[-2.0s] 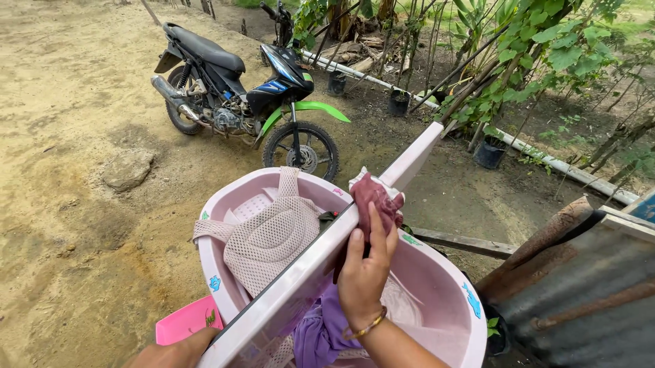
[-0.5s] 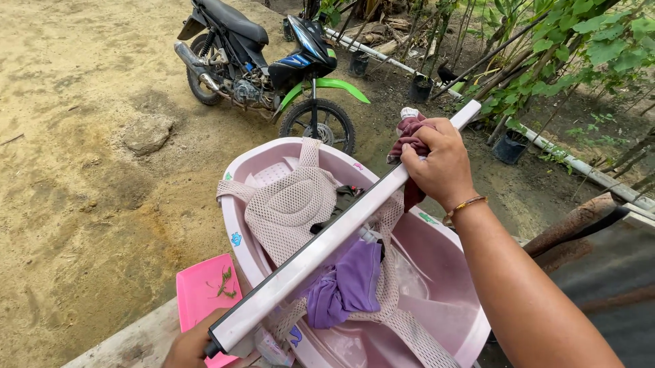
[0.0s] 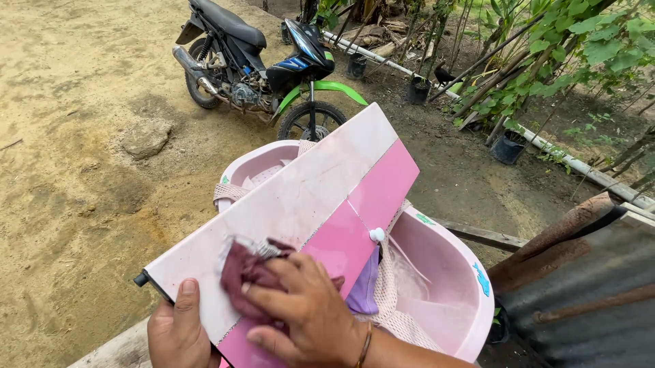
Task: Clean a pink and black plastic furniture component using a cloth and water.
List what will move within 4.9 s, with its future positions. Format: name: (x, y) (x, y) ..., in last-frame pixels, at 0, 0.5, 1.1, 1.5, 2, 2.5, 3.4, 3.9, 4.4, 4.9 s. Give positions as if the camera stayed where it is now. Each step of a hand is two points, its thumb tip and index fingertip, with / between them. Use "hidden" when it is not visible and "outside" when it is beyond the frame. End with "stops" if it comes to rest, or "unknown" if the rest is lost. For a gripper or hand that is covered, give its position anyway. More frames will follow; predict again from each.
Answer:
pink and black plastic cabinet panel: (302, 225) (298, 254) (297, 265) (308, 259) (309, 257) (306, 256) (314, 254) (305, 256) (310, 240) (310, 245)
maroon cloth with white trim: (256, 274) (342, 218) (342, 239) (277, 276) (295, 249) (320, 217) (292, 205) (302, 198) (202, 320) (353, 199)
left hand: (189, 279)/(202, 266) (187, 295)/(206, 289) (201, 314)/(204, 314) (224, 325)/(221, 310) (220, 320)/(221, 308) (221, 322)/(216, 309) (227, 317)/(224, 305) (221, 315)/(222, 303) (221, 312)/(227, 301) (212, 305)/(209, 309)
right hand: (252, 335)/(248, 287) (341, 240)/(340, 226) (339, 256)/(346, 251) (290, 318)/(286, 249) (309, 293)/(294, 258) (329, 256)/(327, 223) (288, 238)/(288, 210) (310, 219)/(306, 206) outside/(209, 366) (359, 227)/(368, 212)

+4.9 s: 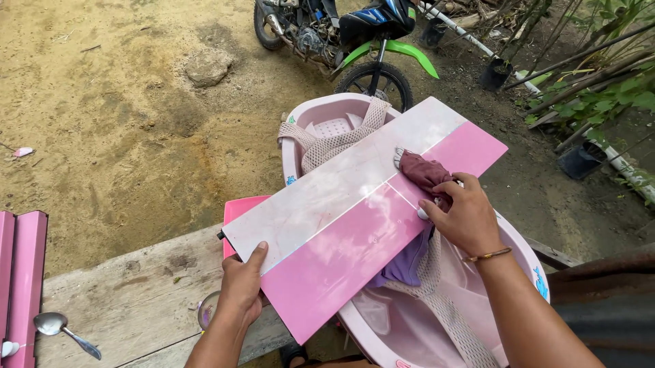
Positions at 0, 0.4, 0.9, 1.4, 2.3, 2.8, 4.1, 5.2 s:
pink and black plastic cabinet panel: (366, 210) (368, 208) (384, 201) (390, 204) (384, 196) (379, 193) (378, 193) (387, 191)
maroon cloth with white trim: (425, 174) (430, 185) (431, 177) (421, 176) (518, 148) (506, 156) (623, 160) (549, 216)
left hand: (265, 242)/(257, 246) (262, 226)/(248, 225) (368, 281)/(366, 217) (355, 223)/(351, 203) (342, 222)/(340, 195) (343, 223)/(339, 192) (341, 216)/(339, 187) (359, 189)/(339, 166)
right hand: (424, 204)/(437, 191) (421, 224)/(432, 215) (419, 206)/(436, 203) (406, 213)/(434, 151) (535, 172)/(537, 152) (511, 178)/(511, 155) outside (610, 205)/(582, 184)

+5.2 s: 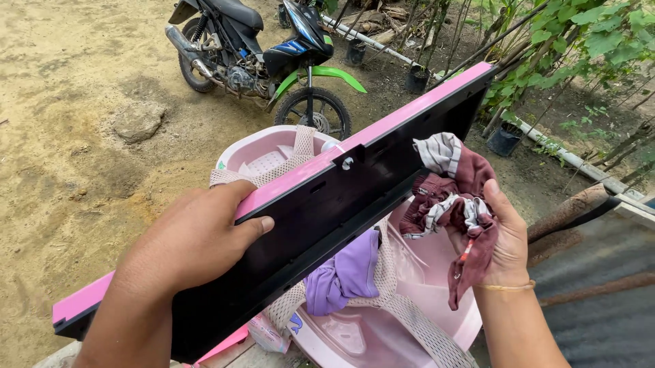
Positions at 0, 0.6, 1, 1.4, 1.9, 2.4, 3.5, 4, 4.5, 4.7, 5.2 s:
pink and black plastic cabinet panel: (302, 220) (319, 237) (319, 232) (316, 231) (320, 235) (318, 230) (319, 229) (318, 229) (317, 229) (320, 225) (321, 223)
maroon cloth with white trim: (453, 204) (459, 223) (403, 219) (322, 285) (405, 197) (358, 231) (369, 270) (370, 268) (355, 285) (337, 258) (367, 261)
left hand: (271, 226)/(251, 207) (298, 241)/(273, 230) (300, 238)/(275, 228) (300, 236)/(273, 228) (298, 234)/(275, 225) (299, 231)/(275, 220) stops
right hand: (494, 184)/(471, 170) (494, 179)/(457, 180) (400, 201)/(406, 191) (313, 269)/(325, 261) (462, 180)/(441, 162) (333, 267)/(362, 243) (369, 252)/(370, 243) (400, 218)/(393, 208) (334, 258)/(330, 246) (323, 265)/(319, 246) (317, 278)/(313, 271)

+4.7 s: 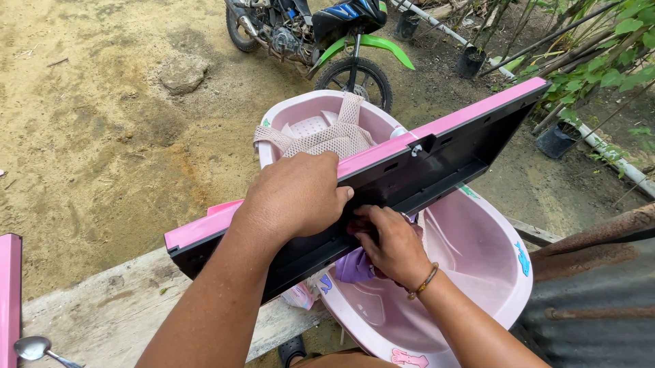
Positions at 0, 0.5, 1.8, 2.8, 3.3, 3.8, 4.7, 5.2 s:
maroon cloth with white trim: (374, 230) (402, 238) (388, 268) (366, 266) (357, 272) (366, 270) (365, 267) (349, 268)
right hand: (359, 235)/(358, 216) (349, 247)/(346, 239) (383, 227)/(378, 220) (358, 241)/(366, 232) (350, 249)/(354, 240) (358, 239)/(364, 231) (316, 275)/(311, 260) (298, 278)/(285, 261)

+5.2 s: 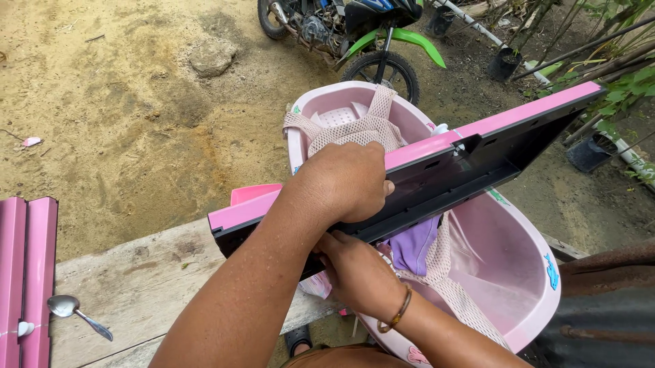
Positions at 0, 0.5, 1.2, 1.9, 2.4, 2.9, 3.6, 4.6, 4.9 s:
pink and black plastic cabinet panel: (411, 184) (383, 187) (377, 206) (393, 222) (405, 219) (397, 220) (402, 229) outside outside
maroon cloth with white trim: (377, 258) (409, 179) (374, 231) (411, 207) (360, 253) (396, 195) (347, 227) outside outside
left hand: (388, 189)/(366, 167) (368, 162)/(348, 145) (342, 169)/(337, 146) (360, 187)/(340, 177) (365, 187)/(342, 179) (361, 189)/(338, 182) (362, 193)/(342, 182) outside outside
right hand: (326, 262)/(314, 244) (425, 175)/(467, 147) (381, 244)/(392, 218) (407, 215)/(411, 191) (346, 274)/(344, 242) (381, 212)/(396, 189) (342, 246)/(351, 219) outside outside

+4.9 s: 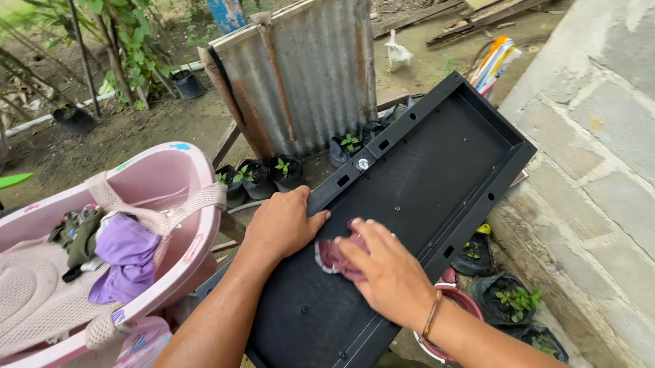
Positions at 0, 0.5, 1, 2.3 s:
pink and black plastic cabinet panel: (379, 230) (404, 252) (475, 364) outside
maroon cloth with white trim: (341, 256) (391, 226) (578, 290) hidden
left hand: (326, 216)/(303, 208) (355, 224)/(337, 211) (433, 301)/(419, 275) outside
right hand: (358, 261)/(356, 228) (388, 247)/(389, 223) (566, 304)/(589, 291) unknown

